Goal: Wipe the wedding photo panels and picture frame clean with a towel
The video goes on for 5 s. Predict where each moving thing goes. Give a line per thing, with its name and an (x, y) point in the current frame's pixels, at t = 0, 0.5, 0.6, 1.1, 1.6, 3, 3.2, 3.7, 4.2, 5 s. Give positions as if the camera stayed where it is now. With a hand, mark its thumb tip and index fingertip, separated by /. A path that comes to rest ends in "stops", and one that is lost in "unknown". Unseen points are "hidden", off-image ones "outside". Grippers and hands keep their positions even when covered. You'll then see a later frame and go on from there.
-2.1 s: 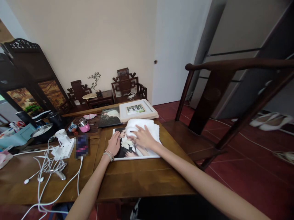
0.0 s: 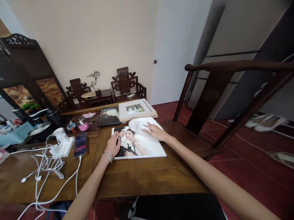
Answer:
white towel: (144, 126) (147, 141) (145, 132) (146, 133) (141, 127) (139, 151) (137, 132) (138, 142) (147, 131) (136, 128)
right hand: (142, 130)/(140, 129) (150, 149)/(146, 147) (144, 137)/(142, 135) (143, 142)/(140, 140) (138, 133)/(134, 132) (139, 165)/(134, 164) (132, 141)/(128, 140) (137, 156)/(135, 157) (135, 139)/(133, 137) (130, 128)/(127, 129)

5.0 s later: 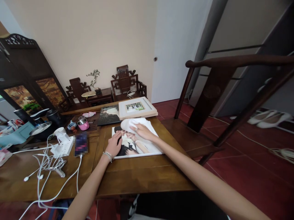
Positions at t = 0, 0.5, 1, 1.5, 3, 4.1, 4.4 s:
white towel: (136, 126) (139, 125) (145, 143) (146, 127) (144, 128) (145, 130) (148, 152)
right hand: (129, 127)/(126, 127) (136, 124)/(134, 126) (147, 154)/(143, 151) (142, 133)/(141, 129) (141, 135)/(139, 131) (141, 140)/(139, 138) (153, 166)/(150, 166)

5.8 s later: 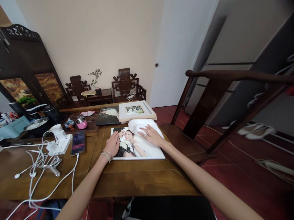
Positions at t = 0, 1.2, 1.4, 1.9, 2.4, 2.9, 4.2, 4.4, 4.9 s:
white towel: (144, 128) (143, 147) (141, 151) (137, 131) (136, 141) (135, 137) (142, 135) (135, 129) (144, 127)
right hand: (139, 133)/(137, 132) (143, 159)/(140, 159) (144, 164)/(140, 163) (132, 143)/(129, 141) (136, 151)/(133, 149) (133, 146)/(129, 145) (140, 139)/(138, 137) (128, 130)/(126, 131) (140, 127)/(138, 128)

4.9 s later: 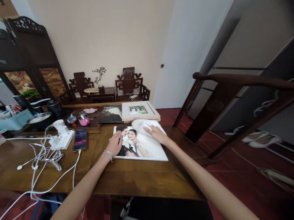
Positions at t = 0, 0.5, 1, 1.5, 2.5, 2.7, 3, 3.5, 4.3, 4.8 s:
white towel: (147, 128) (143, 149) (147, 132) (148, 141) (146, 134) (144, 127) (147, 141) (143, 131) (141, 138) (139, 140)
right hand: (143, 127)/(141, 128) (146, 159)/(142, 156) (144, 137)/(141, 135) (149, 150)/(146, 146) (145, 140)/(142, 138) (141, 130)/(139, 130) (147, 152)/(144, 147) (141, 136)/(139, 134) (139, 145)/(136, 142) (137, 153)/(134, 151)

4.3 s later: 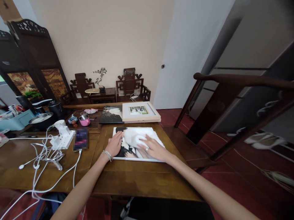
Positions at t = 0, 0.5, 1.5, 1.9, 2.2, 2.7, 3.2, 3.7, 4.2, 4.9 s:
white towel: (141, 138) (139, 140) (140, 144) (143, 136) (136, 139) (144, 138) (130, 129) (150, 148) (146, 128) (147, 144)
right hand: (139, 145)/(136, 142) (137, 153)/(134, 151) (138, 154)/(134, 153) (138, 145)/(135, 143) (129, 152)/(126, 152) (145, 144)/(142, 144) (129, 127)/(128, 133) (150, 160)/(147, 160) (141, 131)/(139, 131) (145, 156)/(141, 154)

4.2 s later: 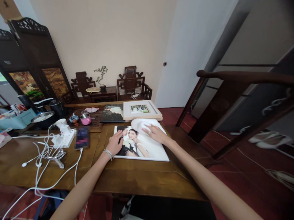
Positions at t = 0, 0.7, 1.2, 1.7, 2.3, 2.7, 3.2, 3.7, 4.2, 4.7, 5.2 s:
white towel: (147, 127) (148, 143) (147, 137) (143, 131) (144, 152) (139, 127) (143, 149) (134, 137) (146, 134) (141, 133) (146, 134)
white wedding photo panel: (140, 143) (140, 142) (140, 143) (139, 143) (140, 142) (139, 142) (139, 141) (139, 142) (140, 142) (137, 143) (132, 134)
left hand: (123, 139)/(125, 133) (123, 139)/(126, 132) (123, 138)/(125, 132) (122, 137)/(125, 132) (122, 138)/(125, 132) (122, 138)/(125, 132) (122, 138)/(125, 132) (120, 133)/(122, 127) (125, 138)/(128, 133) (113, 128)/(114, 127) (104, 125)/(106, 122)
right hand: (143, 130)/(140, 130) (146, 155)/(142, 153) (142, 152)/(139, 152) (137, 141)/(135, 139) (145, 168)/(143, 169) (134, 135)/(131, 133) (143, 163)/(140, 163) (130, 150)/(129, 151) (142, 140)/(140, 137) (133, 143)/(131, 140) (142, 151)/(137, 149)

